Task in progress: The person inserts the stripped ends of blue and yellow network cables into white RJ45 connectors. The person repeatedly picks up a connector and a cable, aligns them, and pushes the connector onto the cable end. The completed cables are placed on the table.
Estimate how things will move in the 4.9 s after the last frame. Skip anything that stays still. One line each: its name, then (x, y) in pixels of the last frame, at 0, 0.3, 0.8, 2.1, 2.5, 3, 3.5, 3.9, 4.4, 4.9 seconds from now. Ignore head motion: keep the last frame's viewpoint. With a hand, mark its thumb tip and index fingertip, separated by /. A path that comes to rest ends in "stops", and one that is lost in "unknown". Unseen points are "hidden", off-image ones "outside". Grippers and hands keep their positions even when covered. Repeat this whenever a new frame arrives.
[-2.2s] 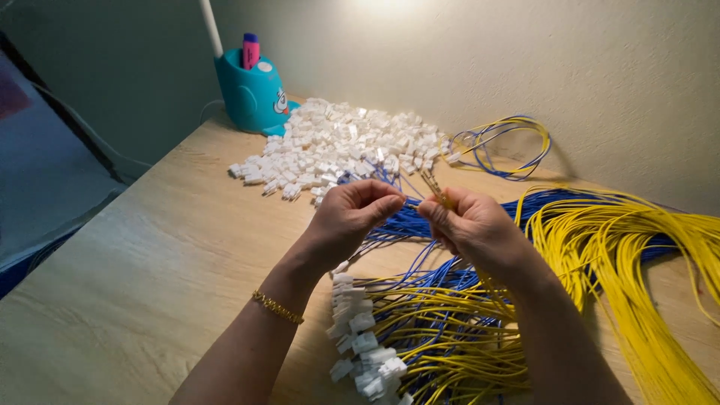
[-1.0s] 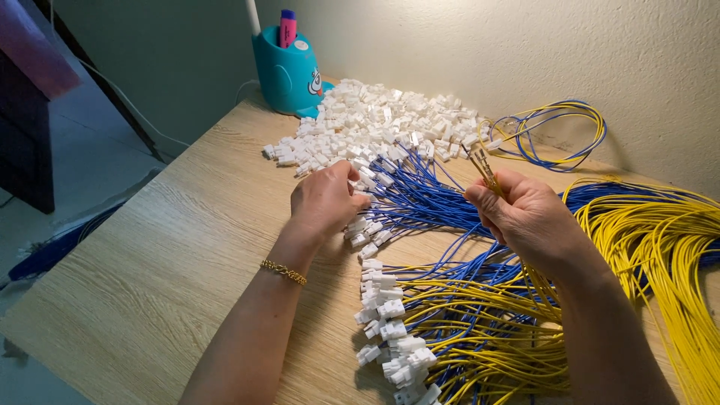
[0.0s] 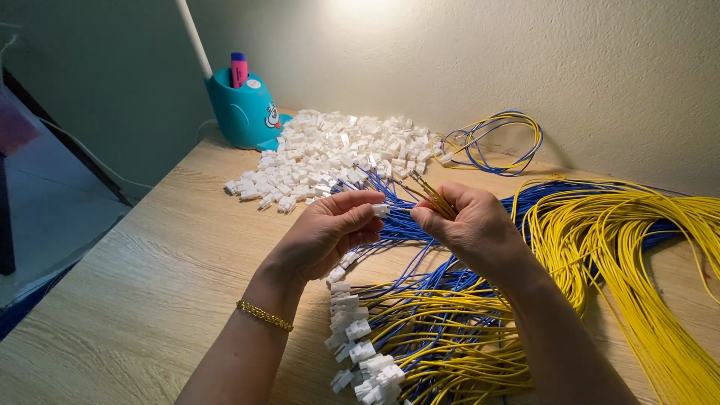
small bunch of yellow wires: (443, 206) (442, 207) (438, 208) (434, 207) (411, 225) (437, 205) (436, 200) (437, 209) (443, 207) (435, 211)
left hand: (369, 208)/(380, 195) (369, 209)/(380, 196) (378, 210)/(385, 197) (388, 223)/(395, 210) (408, 220)/(409, 216) (386, 206)/(391, 204) (388, 208)/(390, 207) (387, 209)/(391, 204) (388, 213)/(396, 208) (394, 213)/(395, 206)
right hand: (416, 213)/(417, 218) (417, 216)/(418, 219) (416, 215)/(419, 221) (416, 210)/(412, 234) (397, 235)/(397, 255) (418, 210)/(419, 237) (416, 201)/(415, 224) (414, 215)/(411, 224) stops

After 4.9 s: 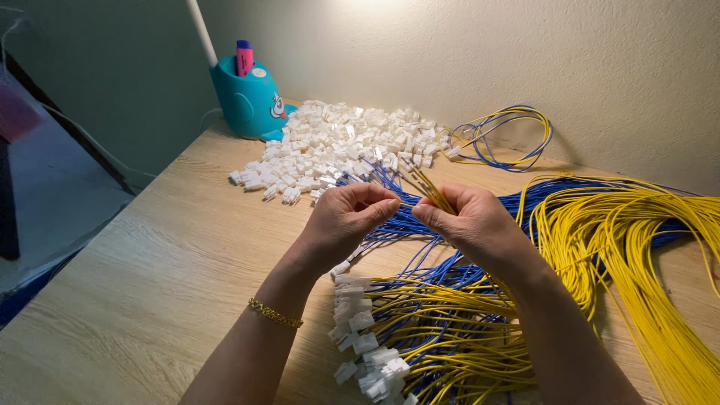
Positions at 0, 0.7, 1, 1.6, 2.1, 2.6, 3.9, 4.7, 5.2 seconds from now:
white connector on blue wire: hidden hidden hidden hidden (322, 196) (380, 200) (387, 201) (394, 209) (395, 207)
left hand: (401, 205)/(402, 198) (317, 235)/(319, 230) (314, 239)/(318, 232) (314, 227)/(318, 211) (322, 207)/(322, 201) (373, 196)/(376, 188) (377, 197)/(380, 190) (385, 206)/(391, 197) (385, 207)/(392, 197)

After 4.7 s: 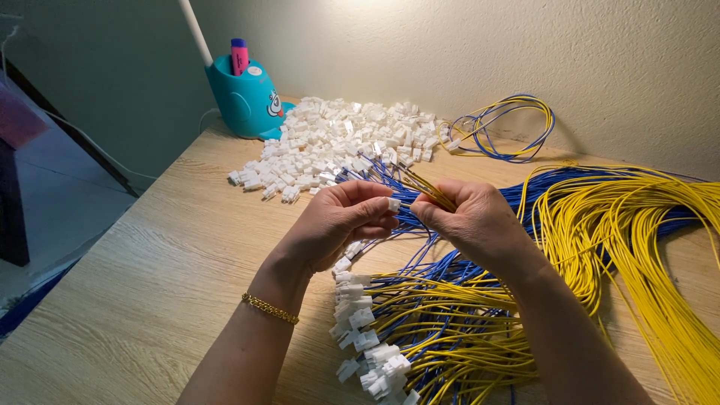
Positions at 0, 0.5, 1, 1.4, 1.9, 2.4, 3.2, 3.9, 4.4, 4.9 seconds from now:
small bunch of yellow wires: (443, 200) (442, 200) (439, 196) (438, 188) (424, 202) (445, 194) (443, 197) (443, 195) (448, 192) (450, 191)
white connector on blue wire: hidden hidden hidden hidden hidden hidden hidden (339, 189) (351, 184) (365, 179)
left hand: (384, 202)/(390, 193) (384, 203)/(390, 193) (388, 208)/(393, 197) (398, 228)/(407, 216) (389, 189)/(391, 187) (352, 235)/(355, 217) (318, 234)/(322, 225) (335, 190)/(349, 184) (357, 169)/(362, 174) (376, 179)/(375, 172)
right hand: (420, 207)/(415, 214) (416, 207)/(413, 214) (418, 202)/(419, 227) (421, 193)/(425, 226) (407, 211)/(401, 228) (419, 203)/(415, 209) (417, 207)/(414, 210) (417, 203)/(412, 205) (420, 199)/(415, 203) (422, 198)/(417, 201)

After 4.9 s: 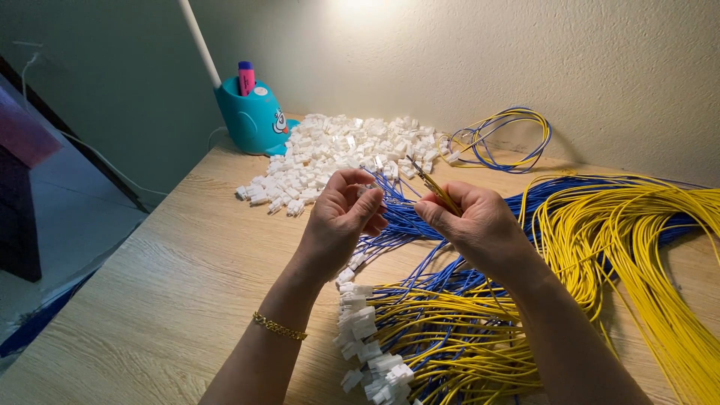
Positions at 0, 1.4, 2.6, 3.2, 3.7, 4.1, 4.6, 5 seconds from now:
small bunch of yellow wires: (448, 201) (441, 199) (455, 185) (428, 211) (406, 223) (408, 268) (458, 305) (491, 206)
bundle of blue and yellow cables with white connectors: (435, 336) (435, 336) (435, 336) (435, 336) (435, 336) (443, 351) (482, 390) (472, 359)
white connector on blue wire: (366, 191) (395, 204) (428, 300) hidden hidden hidden hidden hidden
left hand: (376, 191)/(375, 184) (381, 202)/(394, 192) (404, 304)/(421, 284) (395, 207)/(395, 206) (360, 234)/(364, 226) (370, 269)/(369, 256) (355, 266)/(359, 253) (364, 205)/(374, 190)
right hand: (421, 208)/(416, 211) (420, 207)/(422, 212) (441, 187)/(434, 213) (415, 213)/(411, 236) (398, 229)/(397, 248) (400, 272)/(401, 290) (449, 316)/(450, 337) (471, 210)/(469, 223)

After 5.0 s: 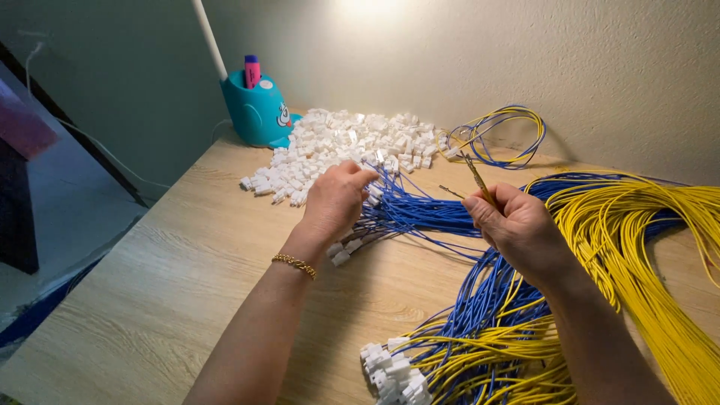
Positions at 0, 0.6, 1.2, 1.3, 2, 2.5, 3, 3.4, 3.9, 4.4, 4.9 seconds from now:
small bunch of yellow wires: (487, 196) (466, 176) (473, 182) (472, 184) (439, 208) (428, 214) (426, 215) (426, 216) (434, 208) (443, 202) (450, 199)
white connector on blue wire: hidden hidden (380, 178) (377, 176) (392, 219) (397, 222) (398, 225) (397, 225) (402, 216) (399, 211) (396, 212)
left hand: (366, 195)/(375, 181) (386, 195)/(377, 186) (386, 178)/(388, 173) (388, 171)/(390, 168) (383, 203)/(400, 219) (392, 203)/(401, 226) (395, 206)/(402, 225) (393, 207)/(403, 224) (393, 211)/(407, 218) (389, 205)/(405, 209) (385, 205)/(403, 210)
right hand: (468, 199)/(467, 212) (454, 180)/(446, 188) (456, 183)/(447, 189) (454, 185)/(447, 190) (426, 215)/(425, 217) (427, 222)/(422, 222) (422, 223)/(419, 224) (420, 223)/(419, 225) (424, 214)/(422, 217) (431, 215)/(436, 216) (434, 211)/(437, 213)

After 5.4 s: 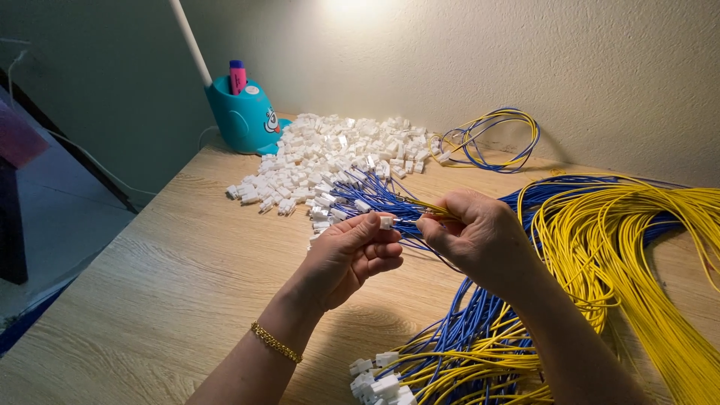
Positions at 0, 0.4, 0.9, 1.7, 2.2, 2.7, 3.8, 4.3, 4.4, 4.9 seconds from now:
small bunch of yellow wires: (440, 210) (433, 212) (417, 224) (484, 161) (456, 176) (428, 210) (447, 214) (444, 214) (445, 216) (435, 218)
white connector on blue wire: (386, 222) (389, 226) (396, 235) hidden hidden hidden hidden hidden hidden hidden
left hand: (372, 216)/(393, 219) (376, 219)/(397, 223) (389, 228)/(402, 234) (350, 207)/(355, 205) (377, 210)/(373, 205) (399, 221)/(399, 204) (378, 214)/(392, 202) (378, 212)/(394, 208) (377, 210)/(393, 209) (382, 209)/(398, 215)
right hand: (423, 222)/(428, 227) (421, 226)/(422, 224) (407, 235)/(405, 232) (477, 176)/(476, 184) (456, 190)/(455, 201) (425, 219)/(422, 228) (425, 219)/(422, 215) (423, 224)/(427, 221) (426, 223)/(428, 223) (418, 223)/(420, 226)

